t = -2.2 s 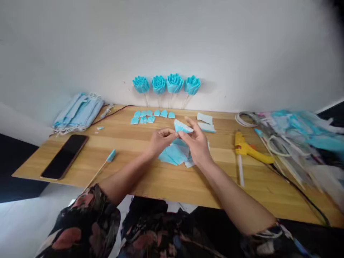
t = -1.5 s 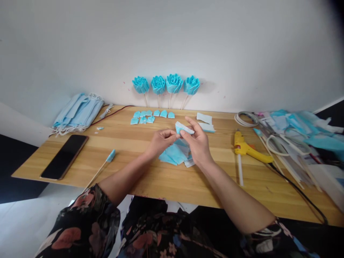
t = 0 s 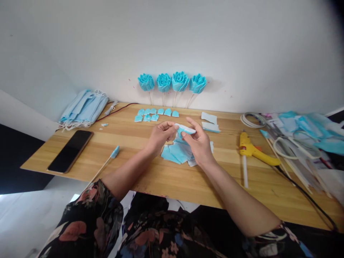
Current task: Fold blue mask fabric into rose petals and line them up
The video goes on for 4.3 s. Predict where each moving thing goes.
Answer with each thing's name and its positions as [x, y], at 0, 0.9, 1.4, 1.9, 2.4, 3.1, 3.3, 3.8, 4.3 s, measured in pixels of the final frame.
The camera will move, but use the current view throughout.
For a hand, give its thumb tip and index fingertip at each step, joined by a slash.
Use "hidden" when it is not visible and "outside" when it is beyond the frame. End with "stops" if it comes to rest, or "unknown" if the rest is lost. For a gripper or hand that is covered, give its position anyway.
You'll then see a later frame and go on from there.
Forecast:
left hand: [182, 126]/[176, 128] [184, 131]/[177, 133] [182, 126]/[176, 129] [183, 128]/[180, 128] [186, 131]/[174, 134] [183, 131]/[177, 133] [182, 129]/[176, 131] [182, 126]/[177, 126] [184, 131]/[178, 133]

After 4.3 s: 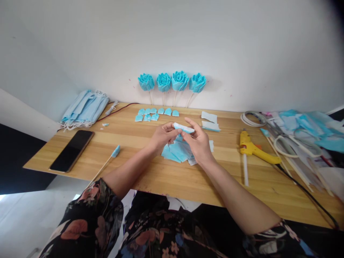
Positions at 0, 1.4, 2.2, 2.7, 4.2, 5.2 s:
right hand: [181, 131]/[184, 119] [185, 128]/[188, 116] [183, 129]/[189, 115] [188, 125]/[188, 130] [186, 127]/[187, 119] [188, 131]/[181, 128]

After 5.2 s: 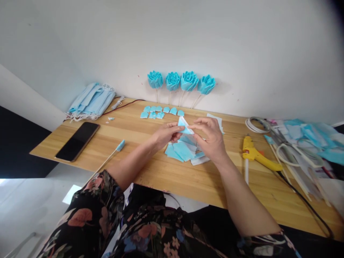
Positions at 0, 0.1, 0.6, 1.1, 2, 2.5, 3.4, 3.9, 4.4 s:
folded blue and white mask fabric piece: [184, 126] [183, 126] [184, 126] [182, 125] [191, 125] [189, 128] [191, 135] [188, 138] [188, 137]
left hand: [187, 127]/[181, 132] [187, 127]/[179, 132] [186, 130]/[183, 133] [183, 126]/[177, 131] [185, 128]/[188, 129] [181, 126]/[182, 130] [193, 135]/[192, 134] [191, 131]/[189, 135] [189, 131]/[188, 136]
right hand: [193, 131]/[188, 128] [193, 132]/[187, 131] [190, 132]/[187, 132] [207, 123]/[203, 119] [198, 136]/[196, 134] [212, 128]/[209, 124] [196, 125]/[193, 127] [193, 128]/[190, 129] [198, 127]/[191, 126]

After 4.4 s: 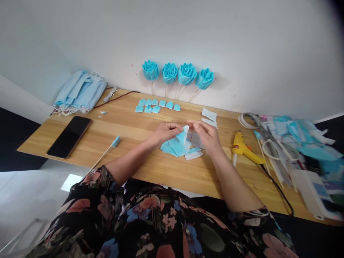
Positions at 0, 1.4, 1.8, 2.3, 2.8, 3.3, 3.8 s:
right hand: [193, 124]/[187, 123] [188, 129]/[186, 129] [188, 129]/[184, 129] [192, 131]/[182, 128] [193, 129]/[182, 128] [197, 127]/[187, 124] [187, 129]/[184, 122]

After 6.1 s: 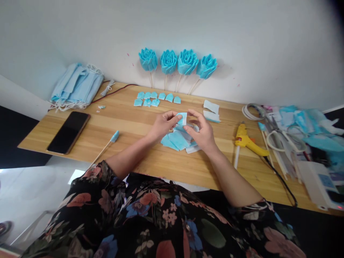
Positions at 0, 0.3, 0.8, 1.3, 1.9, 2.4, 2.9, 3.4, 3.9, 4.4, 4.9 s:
left hand: [182, 116]/[180, 120] [182, 115]/[179, 120] [182, 115]/[179, 120] [184, 117]/[181, 123] [185, 119]/[181, 123] [187, 120]/[182, 125] [185, 118]/[179, 122] [187, 120]/[181, 124] [187, 120]/[181, 124] [188, 123]/[182, 126] [190, 124]/[183, 127]
right hand: [184, 126]/[187, 111] [185, 126]/[184, 121] [185, 125]/[184, 124] [185, 124]/[189, 110] [186, 124]/[187, 111] [186, 123]/[187, 112] [186, 124]/[187, 111] [184, 125]/[186, 129] [184, 126]/[188, 130] [186, 124]/[188, 127] [191, 121]/[192, 126]

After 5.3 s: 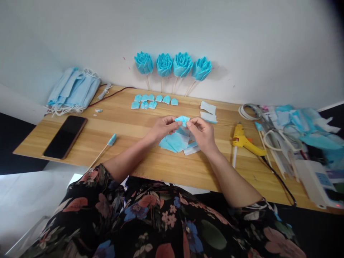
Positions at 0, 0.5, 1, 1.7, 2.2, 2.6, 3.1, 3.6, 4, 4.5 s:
folded blue and white mask fabric piece: [182, 121] [182, 123] [183, 124] [184, 120] [187, 124] [186, 126] [186, 130] [184, 125] [183, 117] [183, 117]
left hand: [184, 123]/[177, 127] [184, 124]/[175, 128] [184, 122]/[177, 127] [182, 124]/[178, 126] [185, 121]/[182, 126] [187, 130]/[181, 131] [186, 133]/[179, 135] [185, 128]/[178, 129] [183, 121]/[177, 124] [182, 121]/[179, 123]
right hand: [187, 123]/[188, 128] [194, 117]/[187, 117] [185, 124]/[183, 116] [193, 118]/[188, 112] [189, 120]/[189, 112] [190, 119]/[186, 114] [183, 126]/[182, 117] [192, 121]/[185, 112] [203, 113]/[196, 127] [181, 128]/[182, 128]

